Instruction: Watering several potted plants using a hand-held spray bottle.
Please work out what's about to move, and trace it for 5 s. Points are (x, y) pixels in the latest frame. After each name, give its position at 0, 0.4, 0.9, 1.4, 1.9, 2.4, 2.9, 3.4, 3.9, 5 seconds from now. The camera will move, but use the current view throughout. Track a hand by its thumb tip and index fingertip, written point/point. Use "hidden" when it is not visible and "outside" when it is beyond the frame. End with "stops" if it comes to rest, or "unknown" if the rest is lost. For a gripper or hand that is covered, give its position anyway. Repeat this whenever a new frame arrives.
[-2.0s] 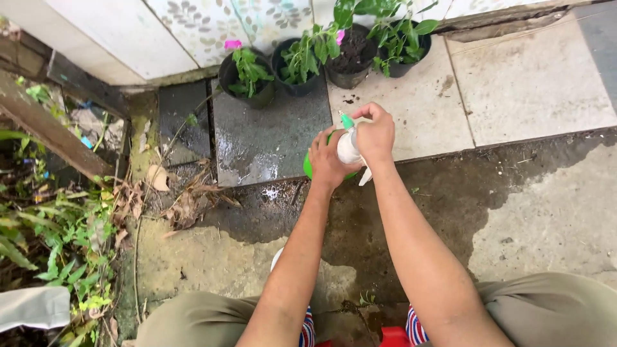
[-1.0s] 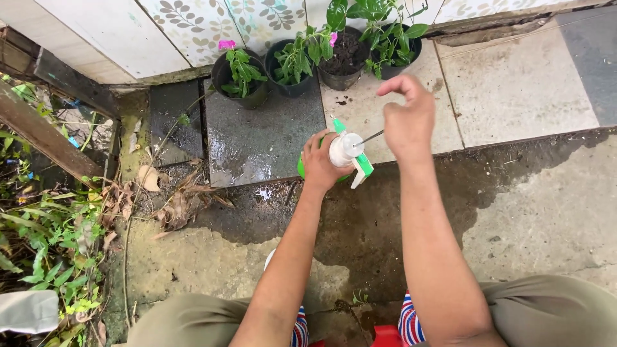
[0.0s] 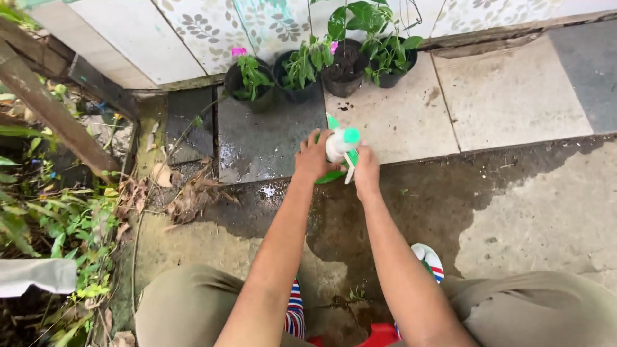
green pump spray bottle: (335, 154) (328, 156) (330, 157) (350, 148) (361, 143) (370, 140) (368, 139) (340, 143) (325, 148) (290, 164)
left hand: (343, 169)/(332, 132) (324, 138)/(330, 129) (333, 125)/(334, 121) (346, 118)/(348, 105) (360, 114)/(362, 103) (370, 107)/(377, 95) (364, 113)/(371, 95) (329, 114)/(336, 98) (311, 116)/(318, 102) (276, 145)/(285, 135)
right hand: (359, 149)/(351, 156) (345, 151)/(336, 165) (348, 150)/(338, 164) (354, 135)/(349, 146) (368, 135)/(360, 143) (378, 129)/(370, 142) (375, 132)/(369, 144) (349, 130)/(343, 141) (332, 135)/(327, 145) (289, 138)/(288, 152)

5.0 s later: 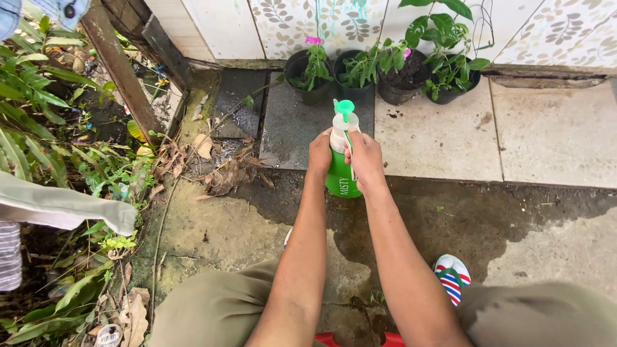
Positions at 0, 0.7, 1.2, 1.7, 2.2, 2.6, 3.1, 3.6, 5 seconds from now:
green pump spray bottle: (340, 156) (395, 160) (420, 159) (414, 149) (418, 150) (396, 146) (355, 149) (343, 150) (400, 150)
left hand: (329, 135)/(339, 128) (386, 129)/(388, 127) (412, 137)/(414, 135) (403, 124)/(415, 120) (406, 126)/(420, 121) (385, 124)/(398, 118) (342, 131)/(354, 123) (328, 132)/(339, 124) (388, 128)/(401, 123)
right hand: (350, 130)/(345, 144) (428, 130)/(414, 147) (444, 133)/(434, 149) (440, 127)/(428, 140) (445, 128)/(433, 141) (423, 124)/(409, 139) (372, 124)/(363, 139) (356, 127)/(350, 141) (425, 131)/(412, 144)

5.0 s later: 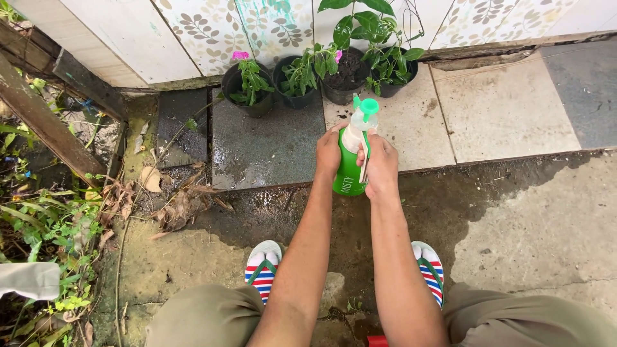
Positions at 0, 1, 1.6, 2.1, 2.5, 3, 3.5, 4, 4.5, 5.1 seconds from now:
green pump spray bottle: (351, 153) (348, 154) (315, 162) (307, 165) (320, 163) (339, 159) (351, 159) (350, 160) (345, 159) (307, 166)
left hand: (337, 131)/(349, 123) (333, 132)/(346, 125) (297, 144)/(308, 135) (290, 149)/(299, 139) (303, 146)/(312, 136) (323, 142)/(333, 133) (335, 141)/(345, 132) (333, 141)/(343, 132) (330, 142)/(339, 133) (291, 149)/(299, 138)
right hand: (369, 132)/(360, 146) (368, 132)/(358, 146) (325, 138)/(319, 153) (316, 144)/(311, 158) (330, 143)/(324, 156) (359, 131)/(345, 153) (373, 129)/(357, 152) (367, 136)/(356, 155) (360, 134)/(351, 155) (315, 141)/(311, 160)

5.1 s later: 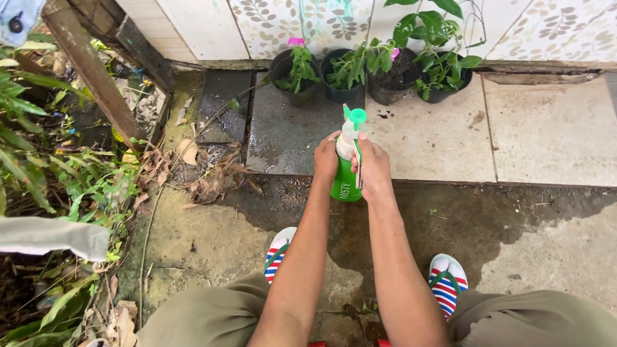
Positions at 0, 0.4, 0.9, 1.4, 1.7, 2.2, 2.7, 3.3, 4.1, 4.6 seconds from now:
green pump spray bottle: (346, 159) (334, 161) (362, 159) (380, 160) (385, 160) (386, 160) (411, 164) (412, 166) (381, 162) (373, 163)
left hand: (331, 139)/(340, 130) (319, 142)/(329, 133) (347, 140)/(357, 132) (366, 139)/(376, 132) (372, 140)/(382, 134) (374, 139)/(384, 132) (400, 139)/(410, 135) (399, 140)/(410, 135) (369, 140)/(380, 132) (361, 141)/(372, 134)
right hand: (360, 135)/(353, 153) (347, 138)/(340, 156) (380, 136)/(370, 154) (401, 138)/(389, 155) (407, 138)/(394, 156) (410, 140)/(396, 156) (440, 144)/(423, 158) (439, 145)/(424, 160) (403, 143)/(390, 158) (392, 144)/(382, 158)

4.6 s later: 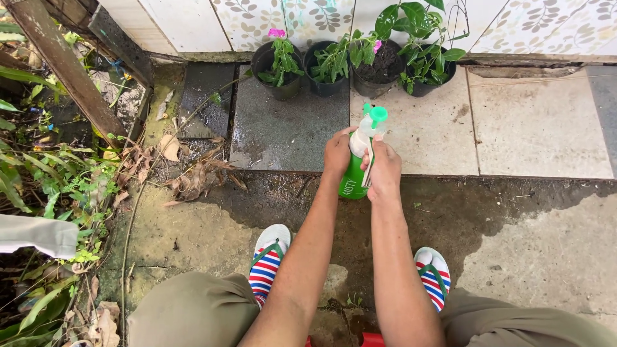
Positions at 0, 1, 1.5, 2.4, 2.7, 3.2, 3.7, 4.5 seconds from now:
green pump spray bottle: (358, 156) (317, 159) (333, 158) (364, 155) (372, 157) (384, 158) (388, 157) (396, 159)
left hand: (346, 134)/(357, 127) (303, 140)/(312, 131) (319, 139)/(329, 130) (351, 135)/(362, 126) (359, 137)/(370, 127) (372, 137)/(383, 128) (376, 135)/(387, 128) (385, 136)/(396, 130)
right hand: (375, 137)/(365, 151) (329, 135)/(322, 152) (347, 135)/(338, 151) (384, 133)/(372, 150) (393, 137)/(380, 153) (407, 138)/(393, 153) (414, 137)/(398, 154) (422, 142)/(407, 154)

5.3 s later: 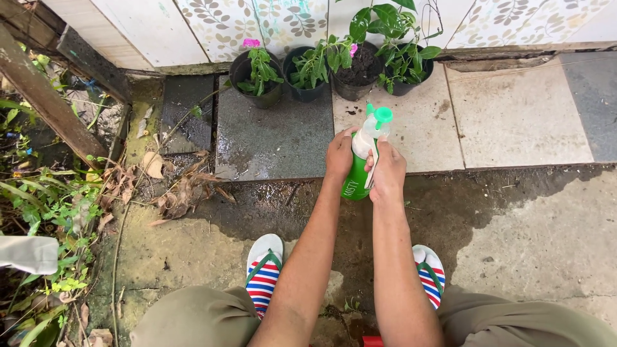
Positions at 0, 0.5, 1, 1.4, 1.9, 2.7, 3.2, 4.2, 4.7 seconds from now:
green pump spray bottle: (360, 157) (344, 157) (332, 159) (313, 161) (303, 164) (306, 164) (328, 162) (353, 169) (358, 167)
left hand: (348, 135)/(359, 127) (330, 138)/(342, 128) (315, 139)/(325, 128) (297, 144)/(306, 132) (287, 147)/(297, 137) (290, 147)/(298, 136) (314, 143)/(322, 133) (340, 147)/(351, 138) (345, 147)/(355, 137)
right hand: (381, 137)/(369, 152) (362, 134)/(351, 153) (347, 138)/(338, 153) (323, 136)/(317, 154) (310, 138)/(306, 158) (314, 139)/(309, 158) (343, 139)/(335, 157) (372, 148)/(361, 166) (380, 143)/(367, 161)

